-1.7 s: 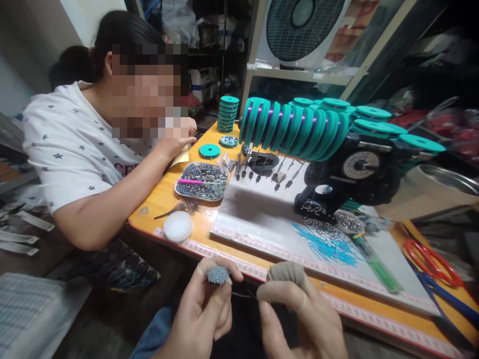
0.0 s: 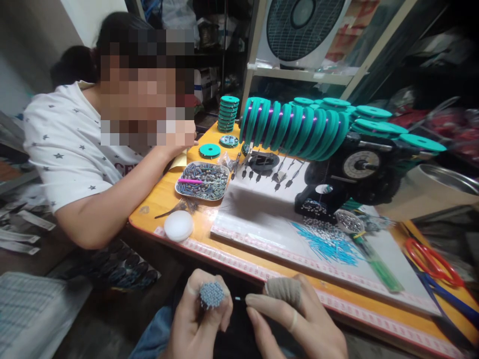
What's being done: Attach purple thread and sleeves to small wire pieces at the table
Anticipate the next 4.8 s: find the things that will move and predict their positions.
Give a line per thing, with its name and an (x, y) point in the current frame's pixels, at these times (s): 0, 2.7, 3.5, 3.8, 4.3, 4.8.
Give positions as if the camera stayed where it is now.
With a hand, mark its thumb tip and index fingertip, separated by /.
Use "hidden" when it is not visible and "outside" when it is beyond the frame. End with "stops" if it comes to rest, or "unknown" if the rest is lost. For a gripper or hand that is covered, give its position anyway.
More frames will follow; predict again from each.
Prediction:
bundle of blue-grey sleeved wire pieces: (212, 294) (201, 179) (193, 269) (193, 271) (195, 275) (205, 294)
small metal sleeve with blue tip: hidden hidden (235, 276) (236, 278) (238, 282) (243, 292)
left hand: (218, 291)/(220, 306) (221, 194)/(222, 194) (234, 279)/(226, 280) (236, 282)/(228, 286) (244, 288)/(234, 296) (240, 297)/(235, 283)

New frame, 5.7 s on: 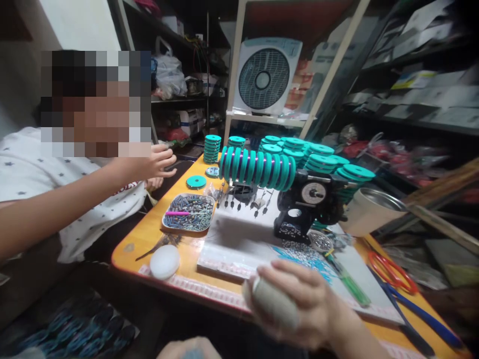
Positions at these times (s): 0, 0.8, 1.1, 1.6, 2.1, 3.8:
bundle of blue-grey sleeved wire pieces: (193, 354) (194, 294) (212, 315) (214, 314) (199, 312) (191, 313)
left hand: (199, 269)/(211, 278) (201, 302)/(210, 300) (221, 318)/(228, 339) (224, 310)/(227, 320) (208, 315)/(214, 336) (201, 312)/(205, 330)

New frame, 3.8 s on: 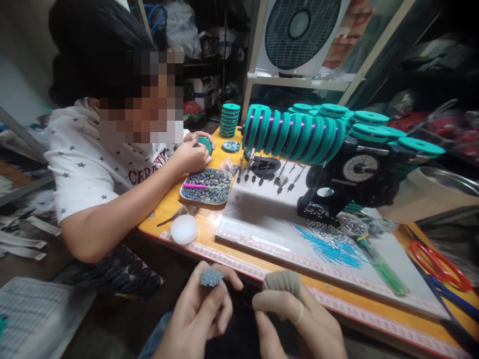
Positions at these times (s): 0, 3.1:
bundle of blue-grey sleeved wire pieces: (211, 278) (214, 291)
left hand: (222, 279)/(224, 294) (232, 299)/(225, 322)

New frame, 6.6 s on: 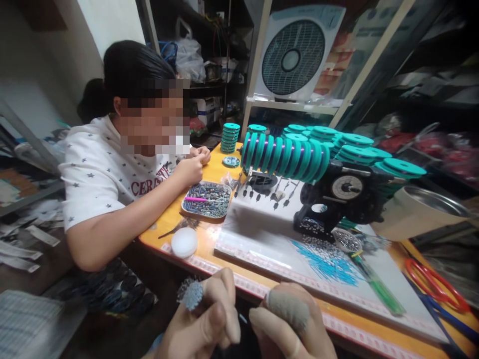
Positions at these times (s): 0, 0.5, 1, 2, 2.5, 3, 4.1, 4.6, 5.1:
bundle of blue-grey sleeved wire pieces: (192, 295) (173, 311) (152, 328) (200, 206) (193, 224) (182, 250) (181, 284) (178, 297) (177, 301)
small metal sleeve with blue tip: hidden hidden hidden hidden hidden (221, 250) (223, 298) (224, 304) (234, 310)

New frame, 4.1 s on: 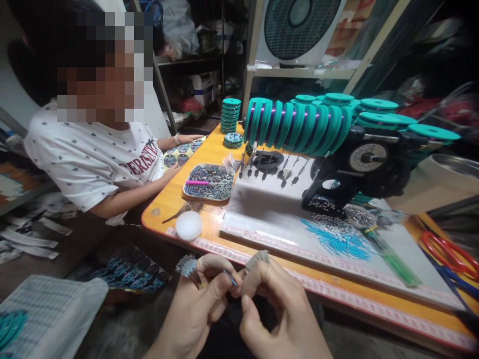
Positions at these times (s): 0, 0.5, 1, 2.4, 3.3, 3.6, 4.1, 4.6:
bundle of blue-grey sleeved wire pieces: (187, 266) (185, 279) (184, 283) (233, 272) (227, 273) (227, 271) (229, 274) (235, 277)
small metal sleeve with blue tip: (231, 278) (232, 284) (243, 289) hidden hidden hidden hidden hidden
left hand: (233, 274)/(230, 278) (237, 288)/(231, 285) (231, 284)/(231, 294) (249, 277)/(242, 278) (238, 283)/(237, 299) (238, 282)/(237, 298) (241, 287)/(237, 305) (246, 290)/(244, 301)
right hand: (251, 302)/(250, 305) (250, 289)/(242, 283) (269, 284)/(264, 281) (258, 279)/(252, 285) (265, 291)/(258, 294) (268, 289)/(260, 292) (267, 290)/(260, 293) (257, 305)/(249, 299)

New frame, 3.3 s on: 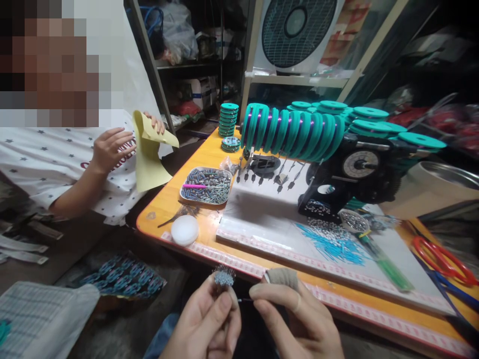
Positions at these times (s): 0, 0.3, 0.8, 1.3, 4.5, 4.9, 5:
bundle of blue-grey sleeved wire pieces: (223, 279) (223, 278) (225, 280) (231, 284) (167, 230) (199, 289) (207, 298)
bundle of dark wire pieces: (186, 211) (186, 211) (186, 211) (186, 211) (179, 229) (222, 281) (230, 288)
round white plastic lid: (184, 230) (184, 230) (184, 230) (184, 230) (197, 229) (205, 226) (205, 226)
left hand: (234, 290)/(233, 306) (234, 289)/(233, 306) (236, 294)/(233, 312) (242, 297)/(240, 308) (183, 229)/(179, 242) (232, 282)/(224, 302) (242, 289)/(232, 308)
right hand: (261, 298)/(254, 301) (264, 296)/(256, 299) (263, 297)/(256, 300) (253, 313)/(245, 307) unknown

